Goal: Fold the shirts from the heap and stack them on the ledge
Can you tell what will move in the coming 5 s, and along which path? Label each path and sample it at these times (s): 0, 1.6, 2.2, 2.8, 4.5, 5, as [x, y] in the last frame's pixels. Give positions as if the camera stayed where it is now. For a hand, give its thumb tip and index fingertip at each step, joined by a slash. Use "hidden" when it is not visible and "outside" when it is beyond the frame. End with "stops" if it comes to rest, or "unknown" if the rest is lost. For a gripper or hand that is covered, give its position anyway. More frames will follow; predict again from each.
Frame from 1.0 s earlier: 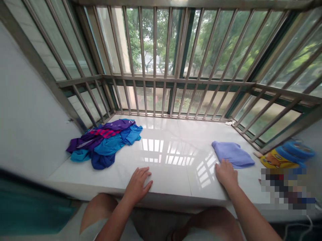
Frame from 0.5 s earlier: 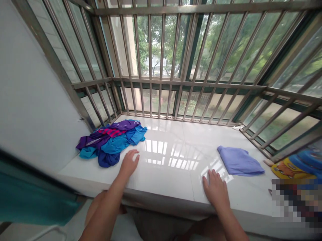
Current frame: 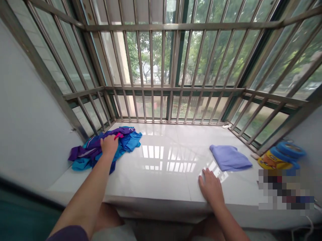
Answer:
purple shirt with pink striped sleeve: [100, 144] [157, 158] [174, 164] [171, 155] [162, 213] [170, 224]
left hand: [118, 139]/[117, 140] [90, 103]/[98, 113] [118, 156]/[117, 156] [156, 197]/[158, 188] [115, 204]/[102, 219] [107, 206]/[110, 205]
right hand: [202, 176]/[203, 170] [218, 135]/[219, 136] [226, 189]/[220, 181] [186, 203]/[187, 214] [214, 217]/[206, 206] unknown

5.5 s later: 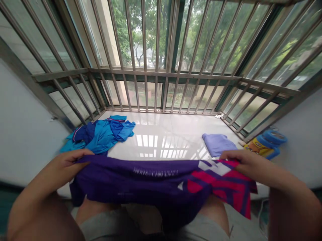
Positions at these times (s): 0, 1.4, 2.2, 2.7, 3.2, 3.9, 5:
purple shirt with pink striped sleeve: [158, 184] [158, 162] [157, 165] stops
left hand: [96, 158]/[97, 159] [143, 185]/[144, 173] [174, 144]/[175, 140] [173, 144]/[174, 138] [171, 142]/[174, 140] [169, 139]/[171, 136] [173, 140]/[172, 135]

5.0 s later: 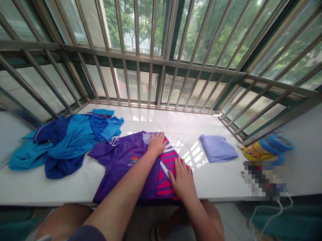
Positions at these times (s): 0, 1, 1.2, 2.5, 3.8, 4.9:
purple shirt with pink striped sleeve: [147, 170] [155, 170] [155, 172] [161, 174] [157, 172] [163, 172]
left hand: [167, 141]/[167, 135] [116, 149]/[112, 149] [126, 142]/[125, 142] [127, 167]/[135, 161] [121, 152]/[121, 160] [153, 132]/[153, 132]
right hand: [170, 171]/[174, 159] [185, 168]/[190, 158] [185, 168]/[190, 158] [160, 171]/[163, 170] [159, 137]/[160, 134] [174, 135]/[174, 136]

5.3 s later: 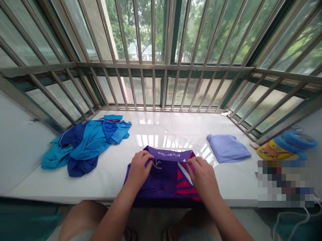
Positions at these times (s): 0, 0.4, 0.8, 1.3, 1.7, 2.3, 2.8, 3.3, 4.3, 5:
purple shirt with pink striped sleeve: [166, 177] [169, 180] [168, 180] [168, 179] [165, 170] [162, 174] [160, 177] [162, 177] [164, 176] [162, 165]
left hand: [150, 159]/[153, 158] [149, 176]/[153, 174] [162, 173]/[159, 160] [145, 156]/[145, 152] [145, 139]/[144, 139] [128, 173]/[132, 172] [133, 173]/[135, 168] [133, 183]/[137, 181] [134, 156]/[133, 154] [122, 170]/[124, 170]
right hand: [187, 163]/[187, 163] [189, 181]/[186, 178] [178, 166]/[180, 155] [191, 158]/[190, 155] [189, 144]/[189, 143] [193, 182]/[187, 181] [183, 182]/[181, 173] [198, 182]/[191, 177] [192, 159]/[190, 155] [202, 178]/[196, 175]

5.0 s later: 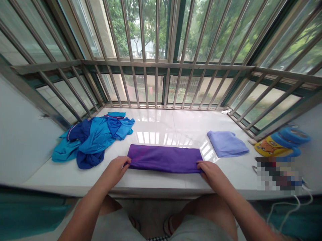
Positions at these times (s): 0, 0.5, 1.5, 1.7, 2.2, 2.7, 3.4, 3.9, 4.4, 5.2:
purple shirt with pink striped sleeve: [165, 159] [165, 164] [173, 160] [172, 159] [167, 161] [163, 172] [201, 124] [219, 127] [229, 143] [229, 143]
left hand: [128, 163]/[130, 163] [140, 152]/[142, 146] [136, 167]/[137, 166] [135, 157]/[135, 156] [134, 158]/[134, 153] [133, 158]/[134, 156] [133, 157]/[134, 157] [133, 157]/[134, 157] [133, 157]/[134, 158] [134, 131]/[136, 132]
right hand: [203, 171]/[197, 168] [192, 156]/[190, 150] [210, 166]/[216, 172] [208, 161]/[211, 166] [180, 149]/[182, 143] [147, 191]/[144, 179] [216, 113]/[216, 112] [234, 117]/[229, 116] [227, 144]/[239, 141] [179, 174]/[179, 164]

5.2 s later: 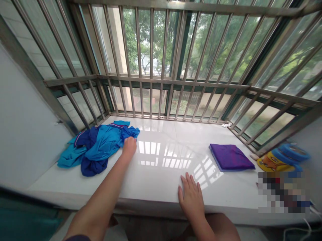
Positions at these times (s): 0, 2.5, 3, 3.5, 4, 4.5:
royal blue marathon shirt: [127, 135] [168, 219] [153, 176] [163, 177] [157, 189] [154, 196]
left hand: [138, 140]/[140, 141] [122, 207]/[129, 201] [154, 127]/[157, 121] [150, 167]/[149, 157] [133, 174]/[129, 169] [140, 168]/[138, 168]
right hand: [181, 187]/[181, 176] [202, 203]/[203, 212] [195, 175]/[192, 184] [175, 185]/[177, 180] [208, 168]/[210, 165] [183, 183]/[187, 181]

